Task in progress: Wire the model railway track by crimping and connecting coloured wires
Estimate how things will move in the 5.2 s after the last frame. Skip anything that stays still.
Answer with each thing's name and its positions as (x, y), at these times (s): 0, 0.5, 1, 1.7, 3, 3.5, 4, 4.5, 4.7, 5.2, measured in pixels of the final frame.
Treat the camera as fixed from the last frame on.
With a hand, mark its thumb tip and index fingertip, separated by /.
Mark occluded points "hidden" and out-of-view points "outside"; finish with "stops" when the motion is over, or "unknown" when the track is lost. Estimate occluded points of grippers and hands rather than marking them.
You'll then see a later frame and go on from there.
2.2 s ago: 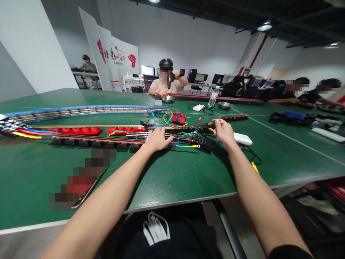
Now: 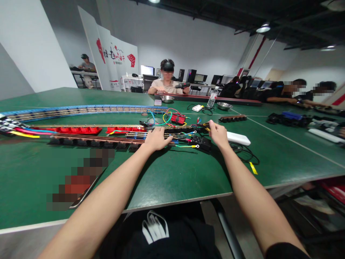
yellow and black pliers: (208, 127) (211, 129) (210, 128) (209, 125) (204, 128) (200, 129) (200, 128) (202, 127) (203, 126) (207, 125)
right hand: (210, 121)/(208, 132) (220, 124)/(216, 127) unknown

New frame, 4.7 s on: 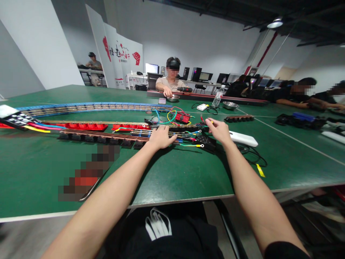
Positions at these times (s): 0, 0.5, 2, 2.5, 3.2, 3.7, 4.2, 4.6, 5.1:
yellow and black pliers: (209, 126) (213, 125) (214, 143) (207, 150) (203, 150) (196, 153) (190, 155) (189, 159) (194, 153)
left hand: (177, 135)/(169, 129) (177, 135)/(170, 129) (179, 142)/(171, 133) (178, 146)/(172, 132) stops
right hand: (206, 121)/(207, 120) (219, 114)/(213, 118) (224, 137)/(217, 135) (218, 146)/(211, 143) (210, 146)/(204, 143) (195, 159)/(192, 150) (190, 169)/(185, 158) (186, 173)/(185, 154) (196, 159)/(192, 145)

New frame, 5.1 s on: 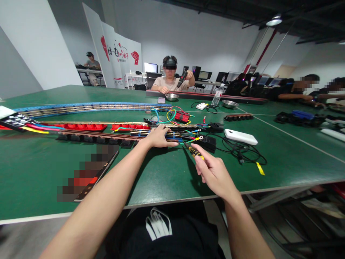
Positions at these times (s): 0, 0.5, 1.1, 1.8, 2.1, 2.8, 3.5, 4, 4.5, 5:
yellow and black pliers: (194, 153) (196, 155) (196, 154) (209, 152) (201, 149) (201, 148) (200, 145) (194, 150) stops
black connector box: (209, 143) (209, 143) (209, 143) (209, 143) (209, 143) (209, 143) (209, 143) (211, 139) (211, 132) (211, 132)
right hand: (196, 159)/(191, 145) (200, 152)/(194, 151) (204, 145)/(198, 150) (213, 150)/(206, 147) (203, 148)/(198, 145) (208, 146)/(201, 140) (205, 147)/(199, 141) (194, 155)/(190, 148) (191, 162)/(185, 154) (191, 162)/(185, 153)

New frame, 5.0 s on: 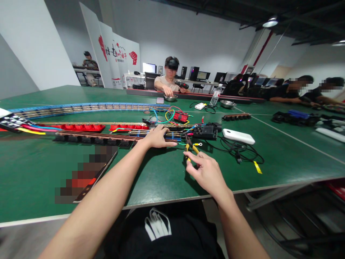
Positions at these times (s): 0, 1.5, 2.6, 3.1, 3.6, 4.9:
yellow and black pliers: (191, 148) (199, 147) (196, 143) (193, 145) stops
black connector box: (209, 132) (208, 143) stops
right hand: (189, 161)/(184, 153) (208, 142)/(201, 140) (198, 149)/(197, 140) (194, 150)/(190, 141) (193, 153)/(188, 144) (196, 152)/(194, 139)

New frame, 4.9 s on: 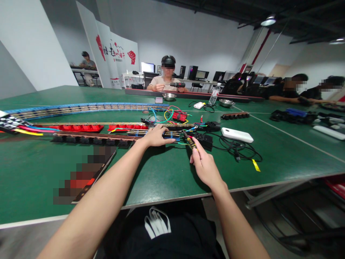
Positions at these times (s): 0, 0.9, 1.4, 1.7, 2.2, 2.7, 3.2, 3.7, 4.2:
yellow and black pliers: (191, 143) (192, 145) (196, 143) (198, 142) (220, 122) (217, 127) (217, 127) (215, 128) (213, 128)
right hand: (194, 150)/(192, 138) (199, 145)/(194, 141) (198, 148)/(196, 139) (202, 147)/(201, 140) (226, 118)/(224, 119) (224, 120)/(222, 123) (224, 121)/(221, 123) (218, 123)/(215, 123) (218, 123)/(214, 122)

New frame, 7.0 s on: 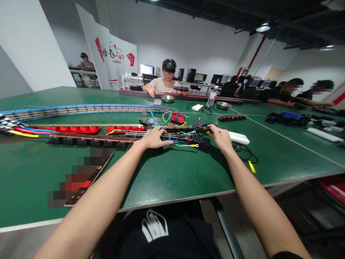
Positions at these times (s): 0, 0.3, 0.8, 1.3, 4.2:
left hand: (173, 143)/(167, 134) (174, 143)/(167, 134) (175, 136)/(169, 131) (201, 182)/(196, 166) unknown

